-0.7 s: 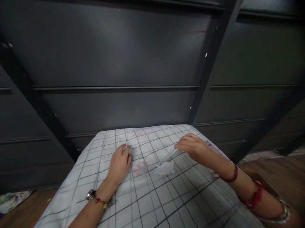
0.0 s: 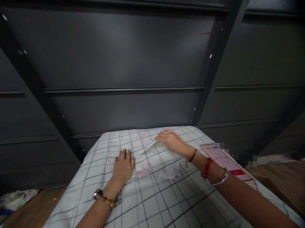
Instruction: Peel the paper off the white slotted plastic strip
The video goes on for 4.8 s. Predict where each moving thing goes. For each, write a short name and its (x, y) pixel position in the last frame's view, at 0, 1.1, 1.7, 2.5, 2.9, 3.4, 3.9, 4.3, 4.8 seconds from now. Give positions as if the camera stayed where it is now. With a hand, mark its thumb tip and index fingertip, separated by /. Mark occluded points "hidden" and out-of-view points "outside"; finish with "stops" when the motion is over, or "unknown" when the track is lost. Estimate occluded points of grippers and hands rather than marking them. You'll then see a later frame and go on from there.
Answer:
white slotted plastic strip: (150, 148) (173, 156) (175, 173) (179, 178) (183, 193) outside (239, 226) (162, 155) (153, 157)
pile of white paper scraps: (170, 172) (170, 172) (178, 178) (180, 195) (183, 203) hidden hidden hidden hidden
left hand: (132, 158)/(129, 151) (138, 157)/(138, 149) (147, 166)/(152, 158) (149, 169)/(156, 160) (149, 168)/(154, 159) (151, 169)/(156, 159) (150, 166)/(156, 158) (131, 162)/(132, 153) (130, 162)/(132, 153)
right hand: (162, 138)/(154, 142) (192, 147)/(181, 149) (193, 157)/(186, 164) (207, 177)/(194, 179) (203, 171)/(191, 180) outside (295, 222)/(252, 211) (176, 154)/(168, 152) (167, 156)/(160, 155)

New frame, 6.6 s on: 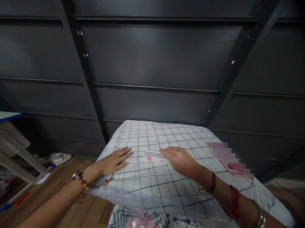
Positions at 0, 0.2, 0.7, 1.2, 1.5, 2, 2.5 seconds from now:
white slotted plastic strip: (154, 156) (157, 162) (159, 171) (161, 173) (149, 191) (167, 175) (202, 131)
pile of pink paper scraps: (153, 159) (153, 173) (157, 182) (154, 186) (143, 210) hidden hidden
left hand: (128, 164)/(134, 155) (125, 166)/(132, 156) (123, 166)/(132, 157) (123, 167)/(131, 157) (124, 168)/(132, 157) (124, 167)/(132, 158) (158, 147)/(161, 142)
right hand: (170, 155)/(160, 155) (170, 157)/(161, 156) (178, 158)/(167, 162) (179, 176)/(168, 173) (170, 195)/(158, 195) (189, 174)/(179, 176) (206, 122)/(204, 123)

